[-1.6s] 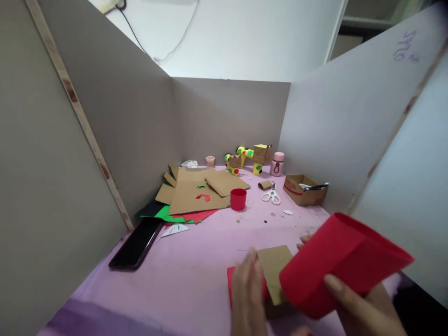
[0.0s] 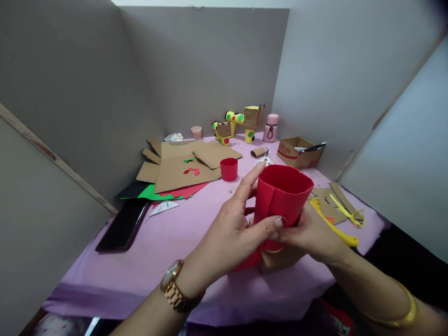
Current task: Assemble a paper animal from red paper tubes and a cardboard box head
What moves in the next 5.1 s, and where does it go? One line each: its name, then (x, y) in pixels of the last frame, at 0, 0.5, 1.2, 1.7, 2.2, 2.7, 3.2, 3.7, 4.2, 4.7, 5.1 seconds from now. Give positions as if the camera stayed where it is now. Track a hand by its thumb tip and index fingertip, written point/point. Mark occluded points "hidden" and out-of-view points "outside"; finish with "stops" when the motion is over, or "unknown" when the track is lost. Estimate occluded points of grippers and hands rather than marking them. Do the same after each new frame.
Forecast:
long red paper tube: (281, 205) (283, 205) (284, 203) (279, 204) (283, 204) (283, 206) (282, 207) (282, 206) (282, 206) (282, 206) (296, 212)
cardboard box head with red tube leg: (280, 259) (280, 259) (280, 259) (280, 259) (280, 259) (280, 259) (280, 259) (280, 259) (298, 239) (366, 224) (366, 224)
left hand: (285, 225)/(266, 162) (288, 224)/(268, 163) (298, 230)/(266, 154) (292, 221)/(266, 156) (296, 227)/(265, 155) (295, 228)/(267, 158) (296, 234)/(267, 162) (298, 235)/(253, 149) (280, 239)/(234, 172) (338, 247)/(357, 170) (315, 223)/(331, 173)
right hand: (263, 231)/(264, 193) (265, 232)/(265, 194) (264, 238)/(272, 189) (268, 239)/(271, 186) (268, 238)/(270, 193) (268, 241)/(270, 195) (267, 245)/(268, 197) (317, 216)/(302, 179) (289, 247)/(290, 195) (316, 208)/(313, 186) (319, 211)/(311, 193)

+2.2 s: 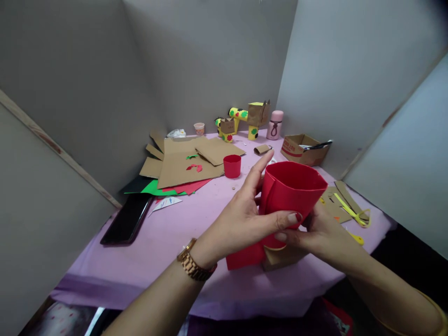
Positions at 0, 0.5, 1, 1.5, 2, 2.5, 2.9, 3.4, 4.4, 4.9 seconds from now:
long red paper tube: (289, 201) (290, 202) (289, 203) (289, 202) (289, 202) (289, 202) (303, 208) (313, 210) (294, 220) (272, 230)
cardboard box head with red tube leg: (283, 258) (283, 258) (283, 258) (283, 258) (304, 236) (382, 220) (382, 220) (314, 232) (282, 249) (282, 249)
left hand: (304, 223)/(272, 150) (303, 224)/(274, 152) (303, 230)/(274, 157) (307, 231)/(261, 142) (285, 235)/(239, 166) (350, 243)/(375, 163) (324, 219)/(342, 167) (336, 226)/(359, 163) (232, 255)/(194, 194) (210, 272)/(182, 213)
right hand: (274, 234)/(275, 189) (273, 237)/(276, 191) (272, 241)/(273, 193) (325, 213)/(308, 175) (294, 244)/(295, 192) (323, 205)/(319, 183) (326, 208)/(317, 190) (300, 260)/(296, 195) (251, 183)/(231, 139) (249, 204)/(229, 158)

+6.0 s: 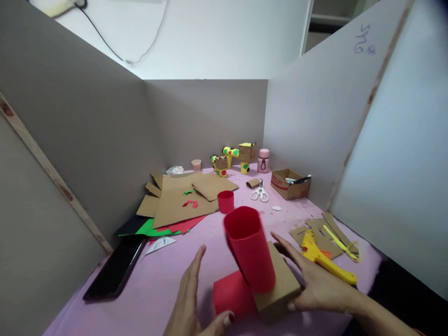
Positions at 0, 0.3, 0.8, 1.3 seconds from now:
long red paper tube: (250, 249) (234, 230) (222, 262) (230, 259)
cardboard box head with red tube leg: (276, 286) (281, 249) (270, 254) (278, 252)
left hand: (224, 305)/(201, 252) (192, 292)/(173, 253) (190, 292)/(179, 258) (200, 288)/(186, 255)
right hand: (294, 310)/(274, 234) (298, 271)/(273, 204) (280, 270)/(243, 211) (290, 277)/(255, 217)

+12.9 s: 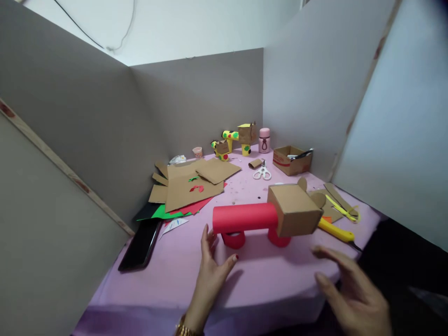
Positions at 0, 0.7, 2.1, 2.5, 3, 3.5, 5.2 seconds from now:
long red paper tube: (245, 217) (245, 217) (270, 169) (267, 172) (267, 174) (271, 175) (248, 182)
cardboard box head with red tube leg: (294, 210) (291, 209) (320, 210) (323, 216) (324, 216) (333, 218) (314, 212)
right hand: (314, 274)/(316, 250) (279, 242)/(294, 212) (329, 209)/(316, 196) (331, 212)/(318, 200) (330, 214)/(315, 202) (343, 218)/(325, 203) (320, 213)/(316, 198)

